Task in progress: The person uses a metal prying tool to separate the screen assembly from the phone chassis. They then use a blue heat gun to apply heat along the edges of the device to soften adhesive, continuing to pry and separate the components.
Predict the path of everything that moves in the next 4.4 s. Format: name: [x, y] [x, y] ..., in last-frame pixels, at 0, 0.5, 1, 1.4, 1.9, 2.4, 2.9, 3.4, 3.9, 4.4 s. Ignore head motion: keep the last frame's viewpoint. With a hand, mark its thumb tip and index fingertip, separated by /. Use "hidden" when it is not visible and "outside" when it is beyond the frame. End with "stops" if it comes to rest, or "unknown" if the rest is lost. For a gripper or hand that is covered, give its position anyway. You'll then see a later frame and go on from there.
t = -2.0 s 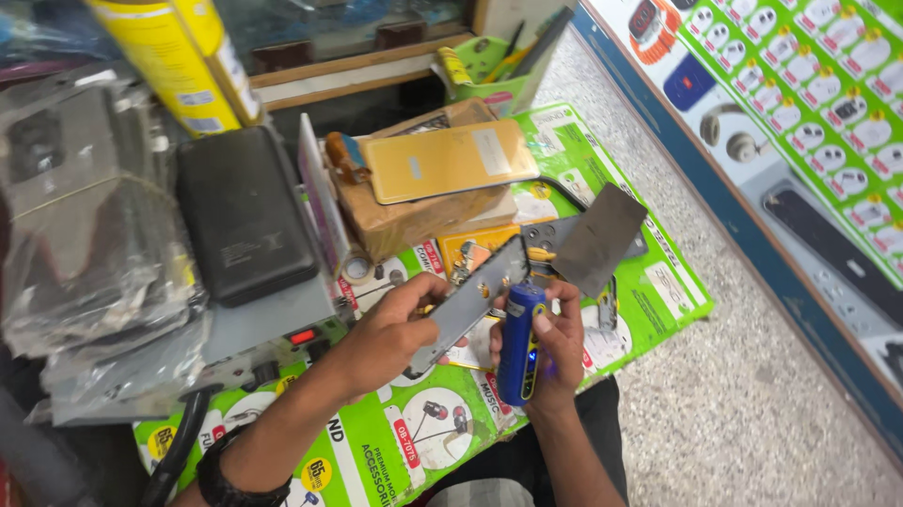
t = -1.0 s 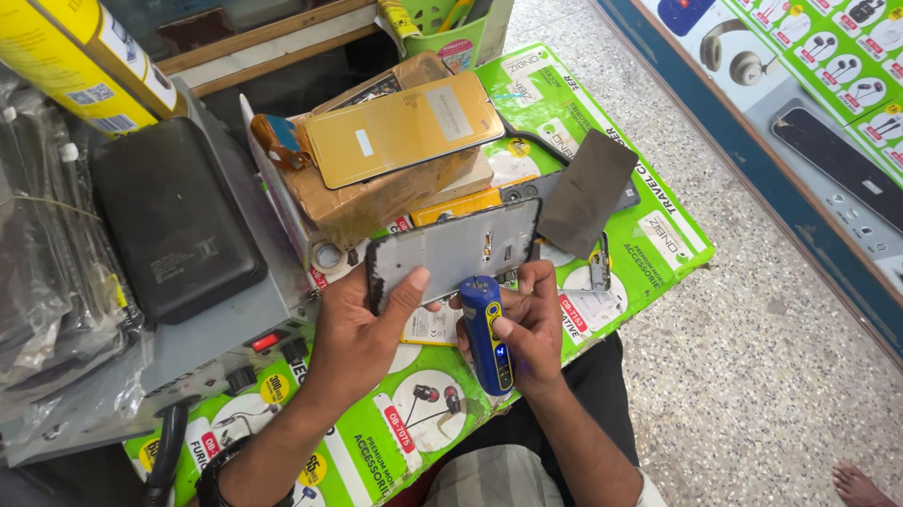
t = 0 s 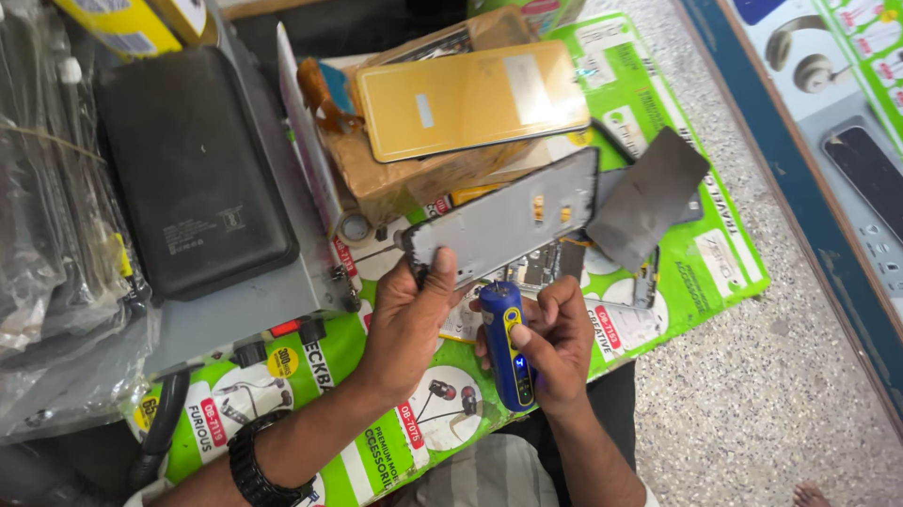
grey phone chassis: [502, 220] [536, 229] [543, 235] [533, 221] [529, 221] [536, 231] [534, 217] stops
blue handheld electric tool: [508, 345] [494, 365] [503, 365] [508, 362] [509, 362] [506, 380] [509, 363] [514, 363] stops
left hand: [445, 257]/[476, 258] [468, 287]/[494, 285] [464, 285]/[493, 282] [461, 279]/[483, 254] [461, 278]/[481, 255] [478, 285]/[492, 255] [469, 280]/[485, 252] [477, 286]/[491, 253] stops
right hand: [517, 333]/[547, 313] [496, 349]/[526, 330] [500, 351]/[532, 329] [500, 347]/[534, 328] [501, 350]/[535, 334] [496, 365]/[529, 347] [505, 352]/[535, 337] [509, 351]/[537, 332] [510, 350]/[544, 337] [511, 347]/[545, 332]

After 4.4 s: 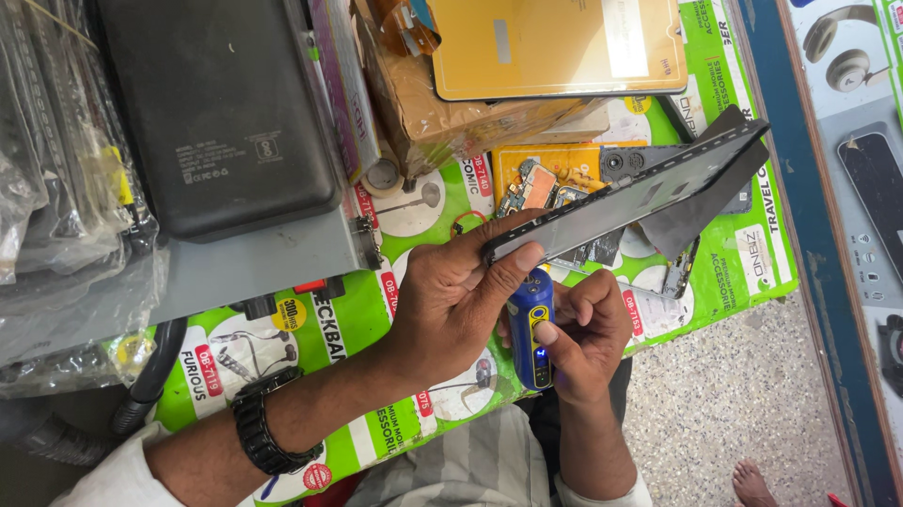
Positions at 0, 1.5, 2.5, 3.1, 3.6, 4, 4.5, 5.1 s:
grey phone chassis: [626, 193] [566, 201] [596, 220] [552, 321] [524, 312] [514, 299] [508, 298] [506, 291]
blue handheld electric tool: [533, 328] [519, 323] [630, 304] [588, 287] stops
gold-backed phone screen with flex cable: [557, 38] [557, 38] [557, 38] [557, 38] outside outside outside hidden
left hand: [531, 261]/[548, 223] [499, 222]/[511, 195] [556, 321]/[543, 258] [493, 311]/[503, 277] [476, 298]/[485, 272] [474, 284]/[488, 258] [477, 273]/[484, 243] [474, 268]/[486, 233]
right hand: [544, 325]/[579, 313] [521, 315]/[562, 279] [610, 303]/[638, 275] [625, 128]/outside outside [596, 41]/outside [508, 75]/outside [546, 52]/[561, 58]

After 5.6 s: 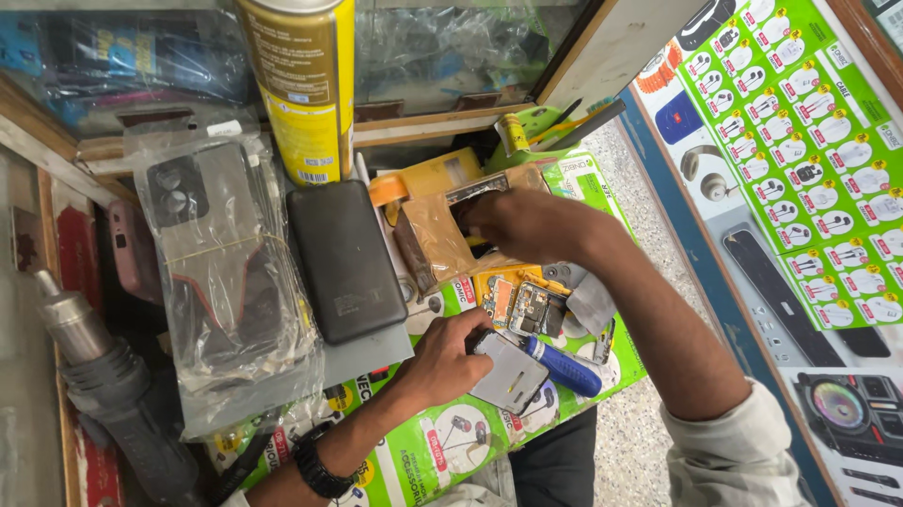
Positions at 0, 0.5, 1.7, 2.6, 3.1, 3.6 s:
taped brown cardboard box: [473, 228] [473, 228] [473, 228] [473, 228] [493, 214] [435, 176]
thin green-handled metal tool: hidden hidden hidden [595, 173] [532, 234] [449, 200]
right hand: [483, 232]/[466, 225] [472, 228]/[471, 223] [477, 230]/[474, 221] [608, 168]/[591, 151] [522, 259]/[528, 225] [465, 221]/[461, 190]

